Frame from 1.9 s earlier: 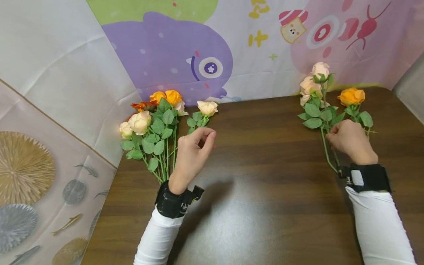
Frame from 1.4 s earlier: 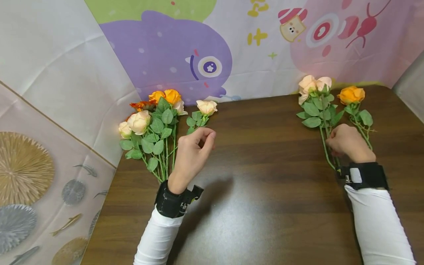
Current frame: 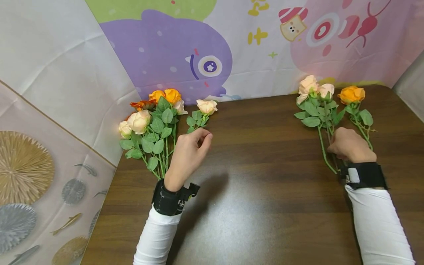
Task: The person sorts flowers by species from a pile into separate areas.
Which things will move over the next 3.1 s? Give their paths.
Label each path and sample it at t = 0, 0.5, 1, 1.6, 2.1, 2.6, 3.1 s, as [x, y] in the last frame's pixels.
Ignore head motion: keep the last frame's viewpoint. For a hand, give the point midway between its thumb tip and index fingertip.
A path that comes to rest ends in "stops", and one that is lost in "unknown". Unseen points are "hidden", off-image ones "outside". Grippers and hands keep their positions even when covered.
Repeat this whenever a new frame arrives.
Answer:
cream white rose: [176, 133] [176, 133] [176, 133] [176, 133] [176, 133] [176, 134] [182, 120]
left hand: [209, 136] [210, 138] [205, 140] [178, 148] [170, 150] [175, 153] [180, 148]
right hand: [326, 151] [326, 153] [329, 153] [321, 149] [320, 142] [316, 139] [309, 135]

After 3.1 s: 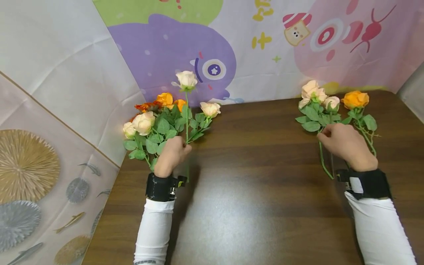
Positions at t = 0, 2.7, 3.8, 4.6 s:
cream white rose: [187, 121] [331, 126] [329, 121] [329, 121]
left hand: [184, 149] [231, 145] [190, 138] [179, 151]
right hand: [312, 139] [334, 159] [330, 142] [312, 137]

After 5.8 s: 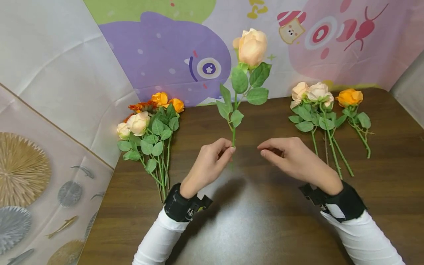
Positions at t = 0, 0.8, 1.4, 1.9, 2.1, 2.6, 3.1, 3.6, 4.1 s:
short-stemmed peach rose: [240, 102] [249, 111] [309, 99] [307, 119] [307, 120] [304, 125] [299, 126] [297, 128] [294, 125]
left hand: [231, 150] [248, 160] [246, 158] [239, 153] [239, 154] [239, 154] [239, 155] [236, 153] [233, 151]
right hand: [255, 151] [245, 151] [298, 125] [307, 143] [305, 145] [304, 148] [303, 151] stops

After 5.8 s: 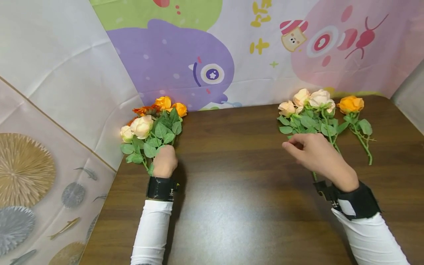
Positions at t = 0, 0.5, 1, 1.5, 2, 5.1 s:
orange rose: [174, 135] [174, 135] [175, 135] [178, 134] [202, 106] [374, 130]
left hand: [172, 157] [165, 151] [170, 154] [174, 155] [200, 146] [208, 145]
right hand: [278, 147] [278, 148] [277, 149] [277, 149] [266, 155] unknown

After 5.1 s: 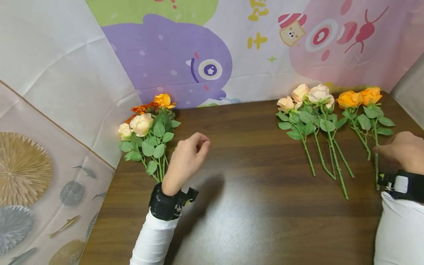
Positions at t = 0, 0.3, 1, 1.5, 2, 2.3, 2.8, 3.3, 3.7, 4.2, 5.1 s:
large leafy peach rose: [150, 150] [150, 150] [150, 150] [147, 149] [151, 140] [158, 133] [160, 128] [162, 128] [163, 130] [213, 118] [240, 115]
left hand: [206, 142] [163, 147] [154, 161] [161, 172] [157, 155] [158, 151] [157, 141] [158, 154] [169, 149] [207, 142] [243, 156]

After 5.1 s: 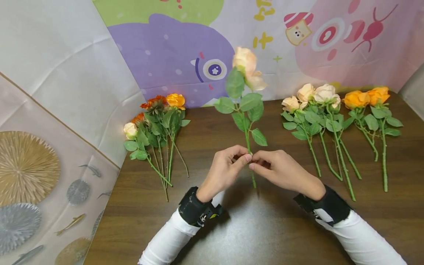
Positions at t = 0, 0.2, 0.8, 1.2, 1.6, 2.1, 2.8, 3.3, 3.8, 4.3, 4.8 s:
large leafy peach rose: [246, 114] [247, 113] [302, 106] [305, 121] stops
red-orange daisy: [164, 126] [164, 126] [164, 126] [164, 126] [164, 126] [164, 126] [162, 122] [179, 104] [223, 133] [225, 136] [225, 136]
left hand: [248, 156] [248, 155] [215, 139] [196, 140] [175, 144] [179, 155] [176, 151] [197, 146] [219, 165] [221, 172] [193, 157]
right hand: [247, 165] [248, 165] [302, 144] [308, 150] [305, 152] [304, 148] [298, 145] [295, 144] [293, 144] stops

